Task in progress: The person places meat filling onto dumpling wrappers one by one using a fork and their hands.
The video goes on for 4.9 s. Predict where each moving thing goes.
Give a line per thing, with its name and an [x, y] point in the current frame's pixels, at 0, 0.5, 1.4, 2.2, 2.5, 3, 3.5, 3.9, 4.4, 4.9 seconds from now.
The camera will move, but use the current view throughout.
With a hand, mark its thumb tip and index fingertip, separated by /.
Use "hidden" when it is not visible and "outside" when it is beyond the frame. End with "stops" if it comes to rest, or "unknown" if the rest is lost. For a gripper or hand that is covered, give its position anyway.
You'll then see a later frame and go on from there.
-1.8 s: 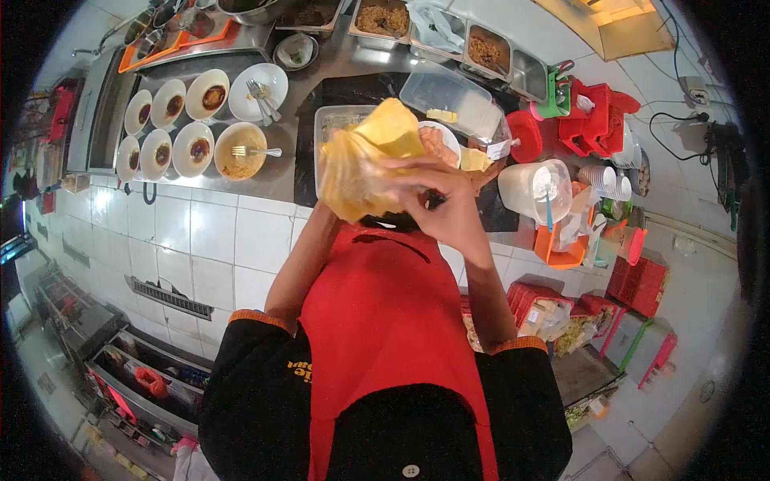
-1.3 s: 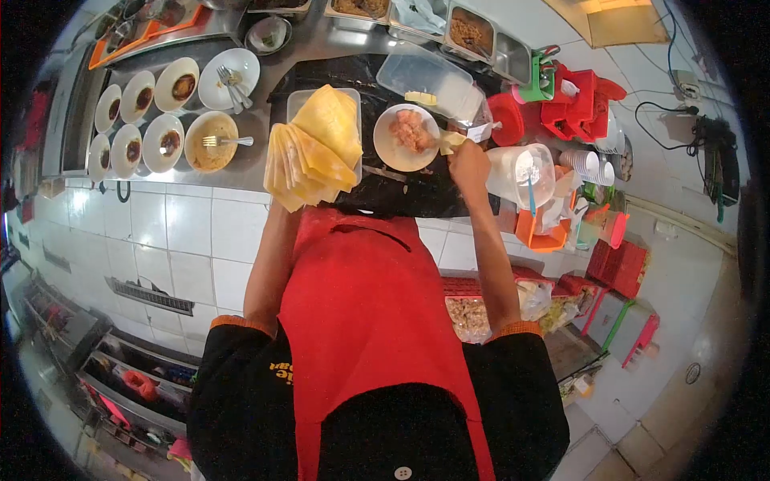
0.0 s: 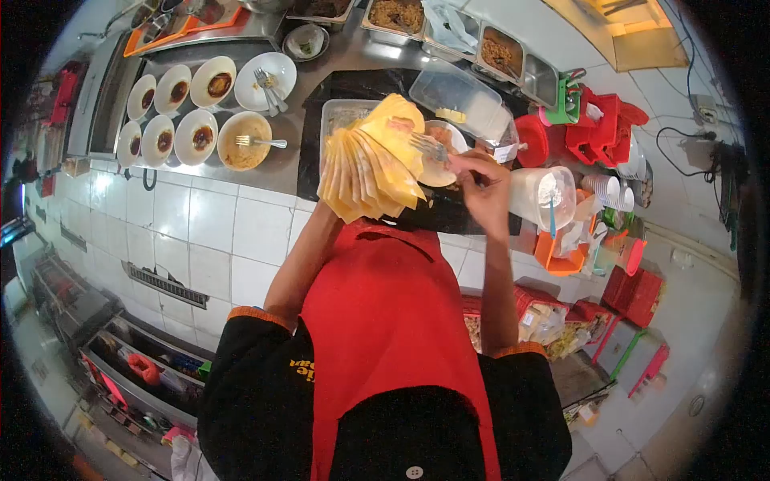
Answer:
stack of yellow dumpling wrappers: [380, 147] [385, 150] [381, 146] [402, 153] [383, 150] [340, 144] [312, 133] [335, 138] [388, 149] [388, 151]
metal fork: [445, 154] [441, 157] [443, 148] [435, 153] [435, 143] [453, 155] [465, 164] [472, 170] [468, 173] [464, 171]
bunch of folded yellow dumplings: [363, 178] [369, 184] [365, 183] [392, 193] [377, 185] [344, 164] [337, 152] [349, 142] stops
left hand: [364, 159]/[364, 150] [323, 141]/[370, 140] [337, 144]/[375, 138] [354, 143]/[390, 152] [346, 133]/[385, 135] [328, 139]/[336, 120] [288, 128]/[309, 115] [301, 133]/[328, 118] [366, 130]/[385, 125] [366, 133]/[385, 129]
right hand: [459, 168]/[452, 156] [467, 173]/[446, 157] [467, 167]/[445, 151] [434, 167]/[440, 150] [420, 170]/[423, 159] [344, 194]/[356, 147] [358, 168]/[369, 129] [483, 178]/[482, 179] stops

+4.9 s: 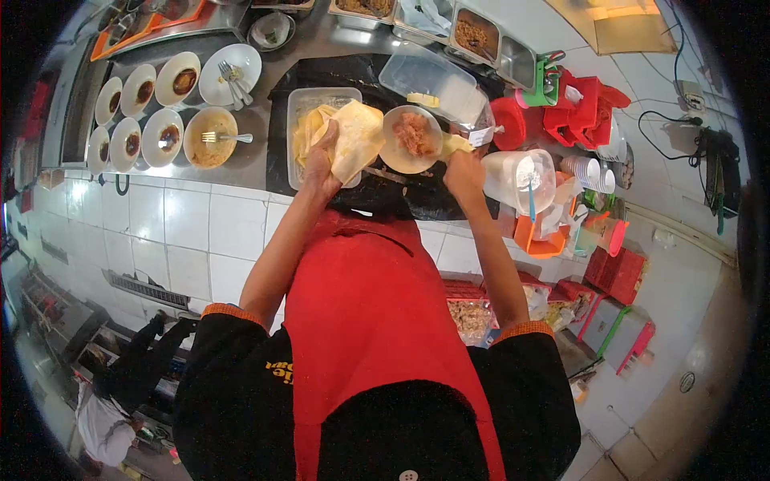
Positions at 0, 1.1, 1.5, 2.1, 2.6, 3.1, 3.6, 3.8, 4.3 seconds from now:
stack of yellow dumpling wrappers: [356, 139] [368, 131] [380, 134] [372, 134] [384, 142] [336, 139] [334, 143] [334, 143] [358, 149]
metal fork: [438, 156] [437, 141] [432, 135] [429, 139] [394, 152] [444, 146] [442, 153] [437, 163] [419, 142]
left hand: [332, 122]/[353, 117] [341, 119]/[366, 115] [370, 133]/[385, 129] [339, 106]/[377, 109] [373, 136]/[388, 135] [303, 130]/[331, 116] [303, 129]/[335, 119] [304, 130]/[331, 121] [333, 135]/[359, 132]
right hand: [453, 166]/[455, 167] [446, 152]/[439, 143] [452, 152]/[435, 137] [455, 156]/[439, 140] [394, 163]/[407, 154] [460, 157]/[460, 158] [456, 162]/[457, 162] [455, 169]/[453, 168] [438, 159]/[429, 150]

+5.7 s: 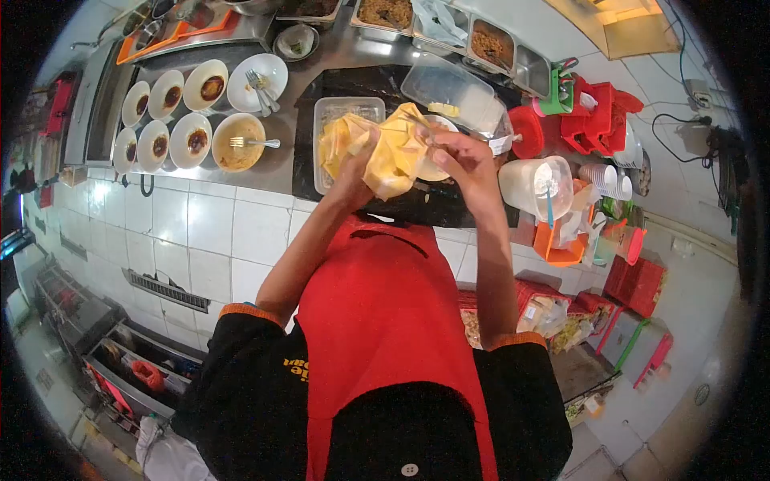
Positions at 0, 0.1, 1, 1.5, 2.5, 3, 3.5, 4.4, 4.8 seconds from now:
stack of yellow dumpling wrappers: [396, 150] [399, 152] [354, 139] [357, 144] [379, 145] [383, 153] [385, 154] [395, 155] [385, 143]
metal fork: [436, 133] [424, 137] [460, 157] [459, 169] [445, 145] [448, 141] [465, 143] [450, 143] [438, 145]
left hand: [367, 125]/[398, 127] [372, 129]/[401, 132] [318, 125]/[352, 116] [322, 128]/[356, 121] [345, 127]/[380, 125] [351, 136]/[383, 134] [346, 141]/[381, 138] [365, 136]/[395, 140] [349, 120]/[389, 121]
right hand: [442, 154]/[435, 138] [450, 148]/[445, 133] [474, 168]/[472, 164] [472, 173]/[473, 172] [469, 160]/[456, 146] [471, 156]/[454, 145] [475, 153]/[470, 143] [474, 155]/[457, 142] [454, 154]/[443, 142]

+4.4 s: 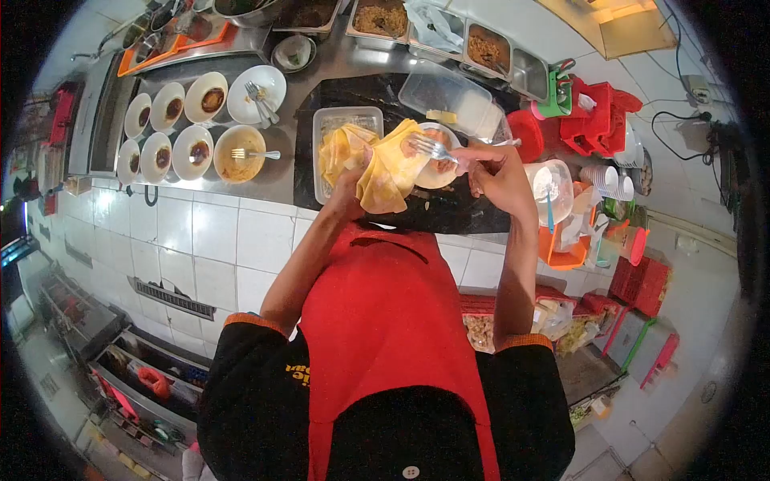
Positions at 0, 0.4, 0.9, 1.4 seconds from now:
stack of yellow dumpling wrappers: [391, 166] [381, 154] [397, 164] [348, 149]
metal fork: [445, 153] [433, 154] [411, 158] [460, 167]
left hand: [361, 148]/[392, 150] [344, 132]/[384, 132] [380, 149]/[400, 149] [310, 137]/[338, 126]
right hand: [469, 163]/[451, 152] [449, 163]/[438, 152] [413, 171]/[423, 159] [473, 176]/[473, 173]

